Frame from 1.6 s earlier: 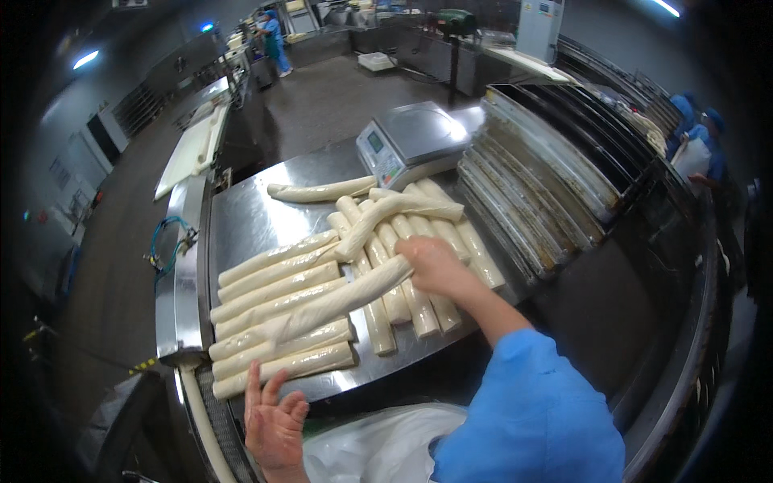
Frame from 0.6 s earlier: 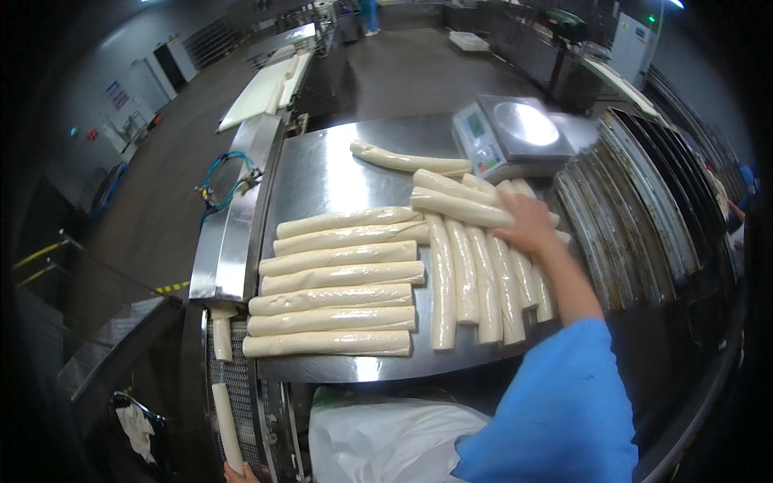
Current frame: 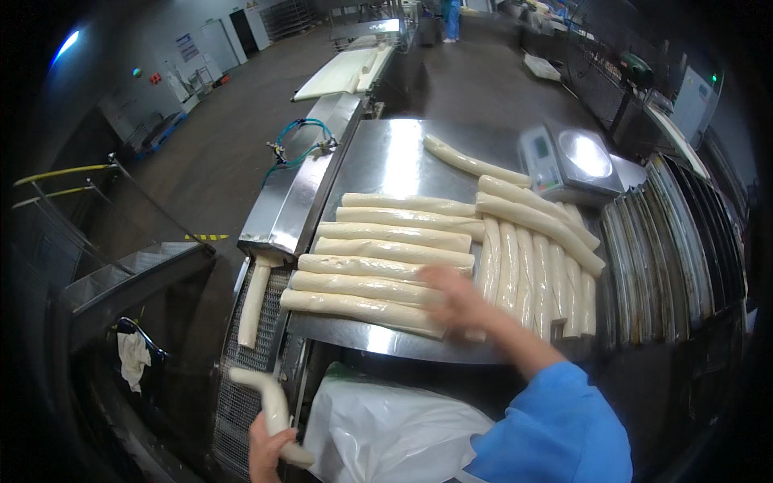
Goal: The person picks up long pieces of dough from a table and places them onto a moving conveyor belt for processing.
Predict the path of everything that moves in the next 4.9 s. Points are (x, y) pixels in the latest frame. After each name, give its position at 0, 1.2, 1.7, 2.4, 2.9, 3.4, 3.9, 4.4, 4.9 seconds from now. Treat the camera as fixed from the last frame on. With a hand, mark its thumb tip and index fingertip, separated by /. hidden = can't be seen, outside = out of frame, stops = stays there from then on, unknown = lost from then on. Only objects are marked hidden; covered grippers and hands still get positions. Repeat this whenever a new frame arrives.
long dough roll: (274, 405) (341, 306) (356, 310) stops
long dough roll: (254, 304) (250, 340) (263, 376) (494, 288) (512, 238) (538, 246) (530, 245) (534, 259) (534, 259)
long dough roll: hidden hidden (236, 323) (236, 323) (236, 323) (247, 333) (243, 355) (336, 414) (527, 267)
left hand: (290, 431)/(281, 413) (257, 393)/(242, 386) (308, 404)/(303, 390) (364, 366)/(393, 319) (311, 393)/(307, 370) (253, 388)/(231, 375) (244, 409)/(228, 403) (354, 436)/(358, 388) (325, 386)/(320, 346)
right hand: (430, 310)/(418, 278) (418, 327)/(407, 312) (353, 374)/(346, 383) (568, 272)/(561, 264) (575, 255)/(565, 251) (598, 257)/(601, 256) (584, 247)/(594, 238) (367, 364)/(356, 329) (536, 280)/(536, 255)

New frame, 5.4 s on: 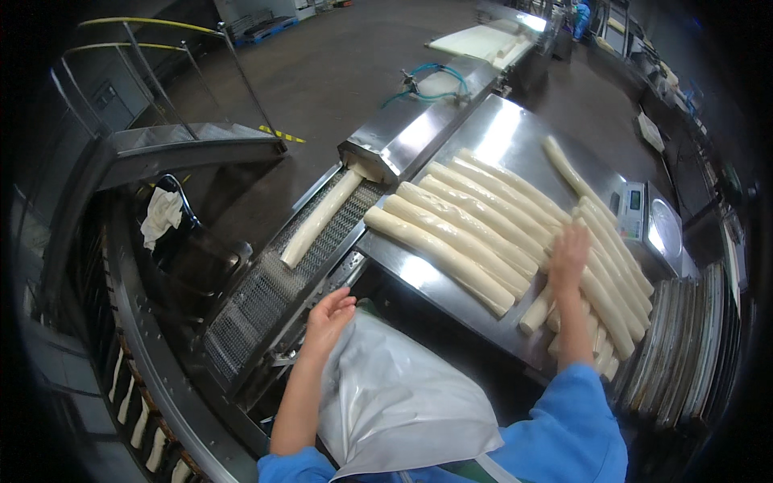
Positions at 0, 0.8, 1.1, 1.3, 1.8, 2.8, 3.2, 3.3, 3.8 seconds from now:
long dough roll: (320, 219) (301, 245) (278, 263) (332, 292) (462, 306) (598, 324) (581, 302) (584, 303) (600, 328)
long dough roll: hidden hidden (347, 193) (347, 193) (347, 193) (347, 193) (347, 193) (347, 193) (266, 276)
left hand: (352, 308)/(346, 288) (288, 297)/(272, 283) (286, 304)/(283, 298) (362, 328)/(361, 304) (384, 362)/(386, 333) (345, 323)/(343, 312) (335, 324)/(333, 312) (326, 310)/(321, 298) (273, 302)/(254, 287)
right hand: (554, 242)/(562, 225) (459, 285)/(463, 247) (446, 287)/(452, 251) (408, 282)/(387, 289) (482, 270)/(503, 241) (568, 291)/(592, 273) (550, 259)/(552, 251) (553, 253)/(555, 245) (491, 311)/(488, 301)

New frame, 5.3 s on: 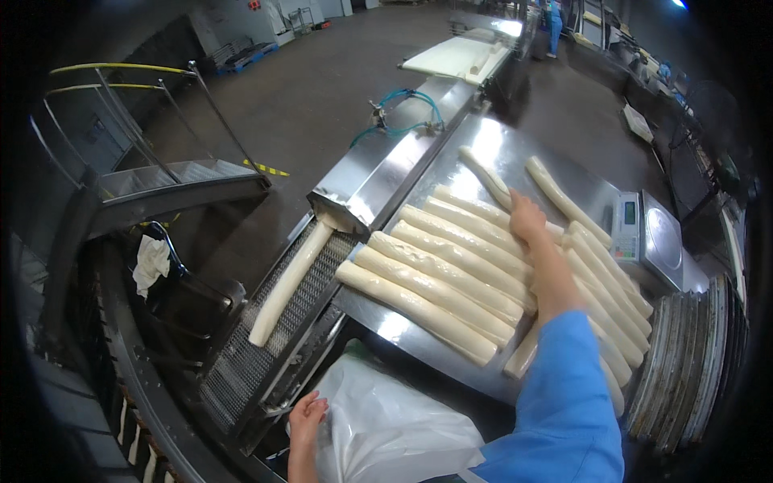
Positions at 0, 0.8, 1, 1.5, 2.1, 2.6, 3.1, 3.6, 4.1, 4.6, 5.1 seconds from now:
long dough roll: (417, 310) (417, 310) (417, 310) (417, 310) (417, 310) (417, 310) (417, 310) (417, 310) (405, 338) (409, 325) (355, 383)
long dough roll: (504, 196) (516, 216) (516, 216) (516, 216) (516, 216) (516, 216) (516, 216) (516, 216) (516, 216) hidden hidden
long dough roll: (290, 280) (269, 326) (266, 340) (269, 370) (248, 396) (330, 410) (484, 264) (492, 282) stops
long dough roll: hidden (320, 246) (320, 246) (320, 246) (320, 246) (320, 246) (320, 246) (275, 340) (270, 377) (145, 453) outside
bunch of long dough rolls: (432, 295) (432, 295) (432, 295) (432, 295) (432, 295) (432, 295) (432, 295) (432, 295) (418, 329) (422, 316) (357, 376)
left hand: (323, 403)/(316, 394) (258, 355)/(237, 341) (268, 352)/(246, 338) (256, 402)/(237, 390) (247, 436)/(233, 433) (366, 444)/(355, 418) (348, 411)/(333, 380) (258, 401)/(240, 390) (263, 422)/(250, 419) (133, 464)/(134, 450) outside
right hand: (518, 210)/(512, 193) (478, 261)/(493, 236) (410, 318)/(428, 272) (431, 337)/(432, 287) (456, 356)/(476, 308) (372, 402)/(361, 383) (503, 317)/(503, 250) (474, 342)/(481, 300) (482, 378)/(469, 337) (470, 364)/(470, 331) (400, 369)/(395, 359)

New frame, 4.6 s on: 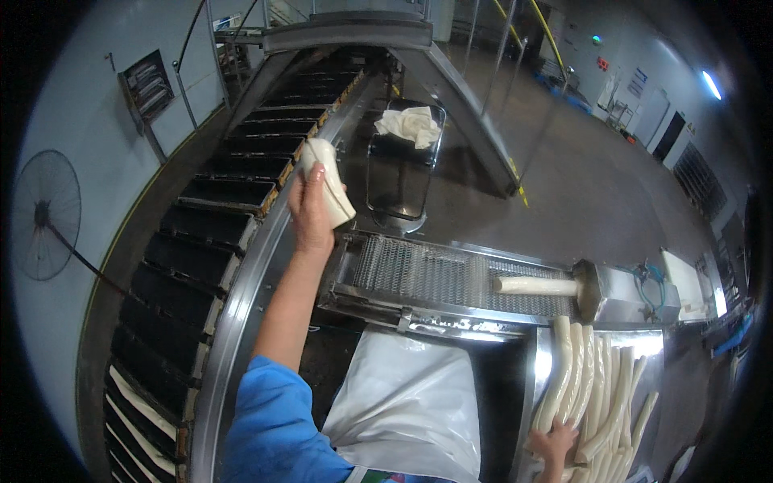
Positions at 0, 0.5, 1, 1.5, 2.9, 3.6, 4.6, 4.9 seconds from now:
long dough roll: (559, 377) (544, 365) (353, 124) (226, 216) (208, 226) (196, 244) (191, 237) hidden
long dough roll: (326, 179) (195, 230) (195, 230) (195, 230) (195, 230) (195, 230) (195, 230) hidden
bunch of long dough rolls: (577, 380) (567, 363) (369, 98) (237, 183) (237, 183) (237, 183) (221, 203) hidden
long dough roll: (536, 286) (536, 286) (536, 286) (461, 247) (257, 166) stops
long dough roll: hidden hidden hidden (524, 258) (490, 200) (462, 166) (538, 227) (535, 196)
left hand: (315, 164)/(321, 162) (257, 246)/(256, 239) (265, 301)/(268, 292) (277, 276)/(280, 269) (232, 229)/(221, 223) (200, 233)/(193, 230) (217, 229)/(210, 213) (244, 197)/(235, 189)
right hand: (531, 437)/(553, 422) (543, 389)/(539, 381) (439, 63)/(427, 58) (409, 250)/(408, 231) (465, 217)/(461, 198) (439, 194)/(443, 181) (556, 298)/(573, 301) (544, 273)/(573, 275)

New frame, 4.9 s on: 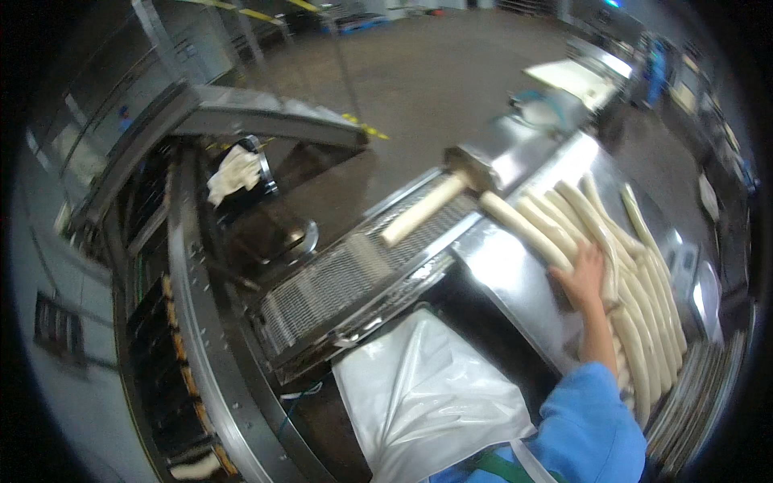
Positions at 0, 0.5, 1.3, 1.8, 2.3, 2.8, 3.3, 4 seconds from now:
long dough roll: (597, 235) (596, 230) (539, 238) (559, 236) (579, 256) stops
long dough roll: (529, 232) (544, 242) (544, 242) (544, 242) (537, 257) (541, 265) stops
long dough roll: (424, 209) (424, 209) (382, 245) (359, 269) (346, 295) (330, 319) (486, 283) (520, 268)
long dough roll: hidden hidden (487, 194) (487, 194) (487, 194) (487, 194) (487, 194) (374, 252)
left hand: outside (291, 407)/(284, 396) (337, 304)/(324, 281) (344, 299)/(327, 279) (305, 345)/(286, 329) (348, 363)/(344, 357) (431, 300)/(458, 281) (337, 303)/(319, 284)
right hand: (557, 271)/(585, 242) (585, 273)/(600, 250) (562, 272)/(563, 244) (520, 270)/(531, 233) (551, 305)/(559, 281) (539, 310)/(550, 289) (505, 313)/(510, 289) (543, 311)/(559, 269)

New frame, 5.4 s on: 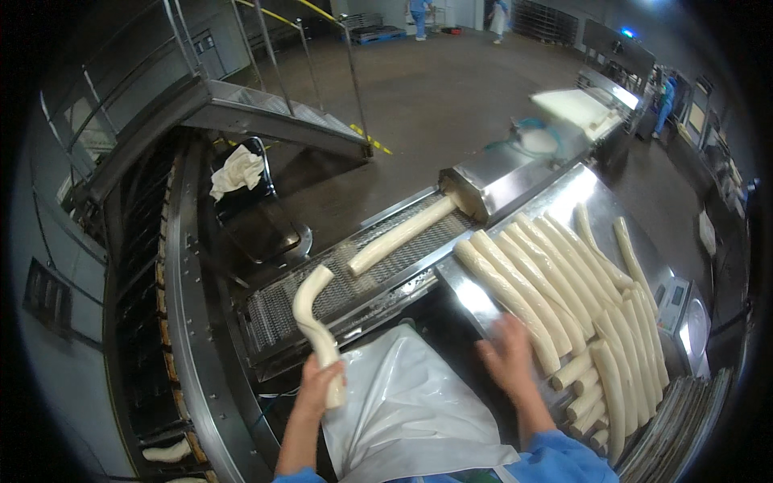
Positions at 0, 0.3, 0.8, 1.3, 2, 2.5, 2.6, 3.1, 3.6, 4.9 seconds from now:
long dough roll: (314, 328) (440, 350) (565, 247) (569, 254) stops
long dough roll: (402, 234) (402, 234) (402, 234) (347, 265) (308, 308) (288, 317) (276, 322) (121, 309) (138, 374) (138, 374)
long dough roll: hidden hidden hidden (346, 257) (346, 257) (346, 257) (346, 257) (346, 257) (346, 257) (121, 434)
left hand: (343, 363)/(337, 353) (444, 403)/(443, 363) (388, 361)/(391, 339) (301, 309)/(287, 288) (300, 336)/(286, 319) (281, 358)/(269, 350) (282, 356)/(278, 353) (118, 300)/(127, 293) (278, 298)/(266, 286) (145, 412)/(147, 416)
right hand: (484, 347)/(495, 325) (441, 317)/(415, 318) (565, 280)/(576, 243) (531, 339)/(550, 302) (529, 345)/(541, 299) (535, 351)/(544, 306) (535, 350)/(543, 305) (534, 360)/(541, 317) (527, 354)/(531, 314) (518, 332)/(526, 310)

